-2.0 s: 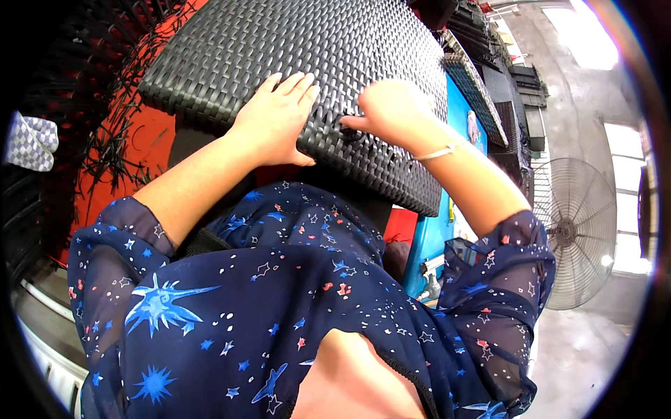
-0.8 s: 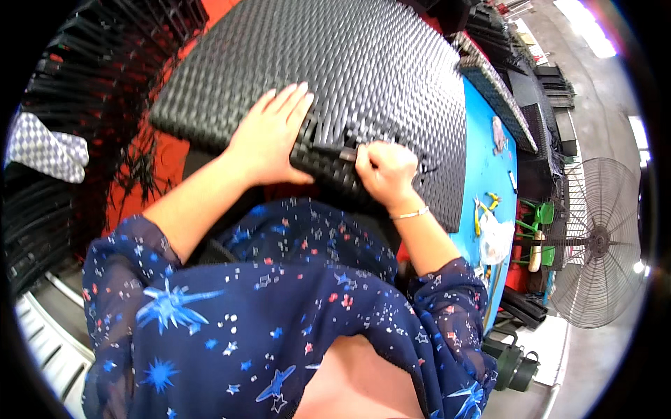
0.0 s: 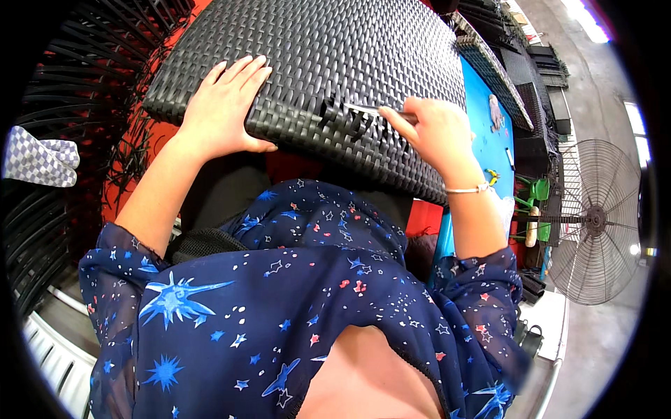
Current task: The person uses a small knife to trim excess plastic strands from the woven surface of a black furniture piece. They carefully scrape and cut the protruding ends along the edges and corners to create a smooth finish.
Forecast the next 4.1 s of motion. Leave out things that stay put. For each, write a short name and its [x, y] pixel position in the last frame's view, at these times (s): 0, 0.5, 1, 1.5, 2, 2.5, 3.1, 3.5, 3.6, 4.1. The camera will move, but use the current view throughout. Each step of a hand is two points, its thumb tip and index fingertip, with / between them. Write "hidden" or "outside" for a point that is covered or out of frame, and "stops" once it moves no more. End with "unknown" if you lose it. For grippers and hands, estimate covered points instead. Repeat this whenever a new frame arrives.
black woven rattan panel: [327, 46] [324, 44] [320, 43] [329, 48] [345, 43] [359, 39] [375, 44] [383, 72] [383, 71] [398, 82]
small metal knife: [383, 113] [363, 97] [355, 104] [348, 116] [374, 118] [383, 102] [443, 128] [443, 159] [456, 161] [480, 195]
right hand: [383, 114]/[413, 125] [354, 99]/[381, 98] [355, 98]/[364, 117] [351, 111]/[361, 123] [377, 110]/[388, 125] [381, 97]/[392, 110] [445, 133]/[445, 142] [449, 166]/[452, 172] [457, 168]/[460, 171] [474, 202]/[481, 200]

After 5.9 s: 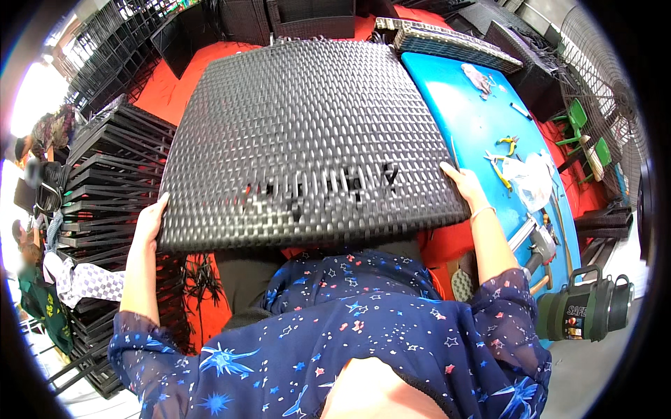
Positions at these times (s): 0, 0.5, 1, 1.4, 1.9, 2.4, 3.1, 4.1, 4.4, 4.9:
black woven rattan panel: [306, 120] [237, 193] [241, 223] [290, 204] [286, 219] [295, 215] [305, 210] [287, 201] [287, 203] [267, 208]
small metal knife: [456, 157] [377, 159] [371, 160] [416, 160] [411, 200] [410, 245] [450, 230] [424, 233] [416, 233] [390, 237]
left hand: [165, 197]/[171, 205] [103, 316]/[111, 319] [108, 320]/[114, 327] [146, 245]/[137, 258] [125, 246]/[120, 243] [273, 270]/[269, 220] [285, 267]/[278, 222] [326, 263]/[326, 213] [353, 255]/[353, 209] [345, 251]/[339, 218]
right hand: [441, 164]/[440, 174] [361, 185]/[367, 194] [360, 184]/[365, 195] [407, 175]/[405, 187] [415, 202]/[427, 215] [431, 250]/[422, 240] [461, 235]/[462, 227] [417, 238]/[432, 234] [402, 240]/[422, 237] [391, 230]/[413, 241]

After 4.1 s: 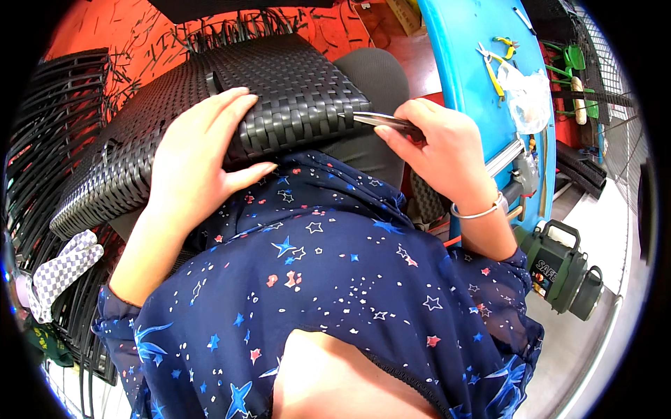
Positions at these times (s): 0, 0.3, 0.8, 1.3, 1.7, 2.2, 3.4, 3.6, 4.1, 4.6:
black woven rattan panel: [194, 89] [196, 92] [175, 103] [182, 109] [182, 107] [192, 101] [188, 101] stops
small metal knife: [393, 124] [381, 123] [344, 126] [346, 131] [398, 119] [378, 128] [373, 131] [373, 135] [391, 111] [359, 108]
left hand: [256, 163]/[251, 95] [293, 149]/[290, 87] [282, 143]/[273, 100] [283, 141]/[277, 96] [292, 140]/[283, 92] [295, 138]/[285, 90] [292, 133]/[284, 88] [289, 134]/[282, 91] [293, 128]/[282, 84] [295, 126]/[283, 84]
right hand: [383, 130]/[403, 126] [361, 132]/[390, 130] [345, 116]/[377, 134] [351, 122]/[380, 137] [392, 125]/[406, 124] [395, 139]/[409, 141] [356, 135]/[372, 133] [355, 139]/[373, 136] [386, 115]/[408, 119] [352, 98]/[379, 109]

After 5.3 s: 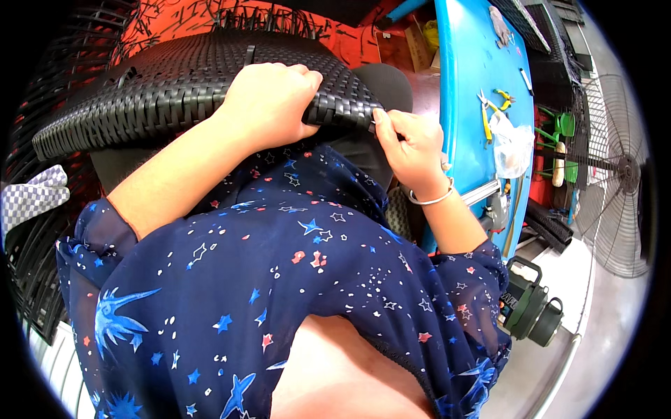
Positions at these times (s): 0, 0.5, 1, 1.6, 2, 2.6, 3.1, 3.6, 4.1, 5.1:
black woven rattan panel: [210, 68] [206, 69] [215, 54] [230, 56] [232, 57] [232, 51] [222, 53] [222, 47] [219, 54] [216, 50]
small metal knife: [374, 127] [379, 126] [410, 132] [397, 113] [393, 112] [369, 107] [354, 121] [369, 116] [397, 122] [351, 106]
left hand: [302, 123]/[309, 82] [303, 131]/[312, 85] [277, 113]/[296, 64] [297, 110]/[308, 66] [308, 107]/[316, 67] [297, 103]/[299, 69] [276, 113]/[282, 77] [273, 112]/[291, 59] [270, 103]/[282, 57] [278, 106]/[277, 72]
right hand: [375, 114]/[385, 135] [376, 120]/[390, 134] [418, 138]/[409, 114] [415, 124]/[408, 110] [394, 112]/[405, 114] [370, 97]/[382, 115] [359, 114]/[376, 131] [367, 119]/[387, 124] [414, 136]/[412, 122] [347, 88]/[362, 111]

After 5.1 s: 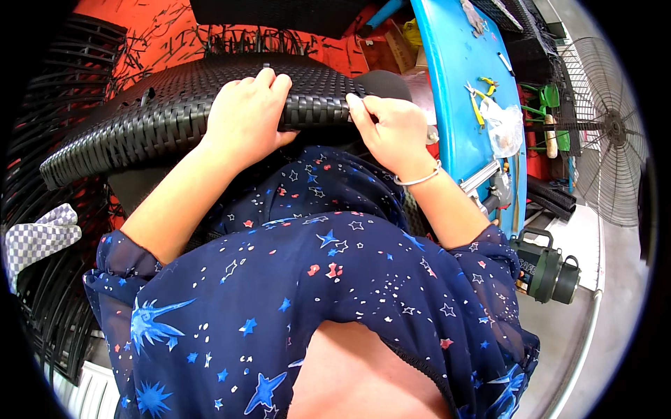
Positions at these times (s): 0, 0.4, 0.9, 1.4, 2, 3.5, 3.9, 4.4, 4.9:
black woven rattan panel: [215, 80] [208, 86] [208, 89] [215, 84] [228, 79] [202, 85] [213, 78] [212, 83] [217, 85]
small metal knife: [354, 118] [349, 129] [346, 150] [384, 130] [384, 118] [375, 120] [351, 103] [357, 87] [354, 99]
left hand: [284, 127]/[278, 94] [275, 132]/[273, 97] [273, 158]/[278, 103] [239, 147]/[241, 88] [265, 132]/[266, 84] [242, 140]/[241, 77] [254, 129]/[246, 78] [263, 128]/[255, 80] [267, 125]/[259, 78]
right hand: [349, 102]/[365, 121] [351, 119]/[365, 137] [347, 141]/[368, 153] [390, 132]/[417, 138] [381, 121]/[404, 123] [378, 121]/[397, 125] [355, 104]/[382, 106] [355, 88]/[380, 85] [356, 99]/[382, 97]

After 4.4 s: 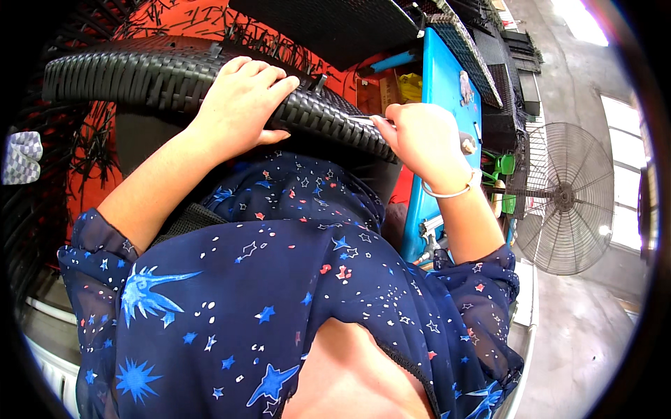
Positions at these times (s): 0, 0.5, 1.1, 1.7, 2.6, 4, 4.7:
small metal knife: [375, 122] [370, 131] [352, 127] [328, 140] [366, 128] [303, 139] [374, 110]
left hand: [276, 129]/[293, 80] [281, 127]/[296, 80] [288, 124]/[299, 79] [269, 122]/[276, 76] [229, 123]/[244, 60] [232, 123]/[229, 69] [198, 136]/[199, 86]
right hand: [375, 122]/[394, 126] [373, 131]/[393, 136] [354, 126]/[363, 141] [332, 134]/[334, 146] [369, 131]/[390, 140] [307, 132]/[320, 147] [377, 124]/[382, 121]

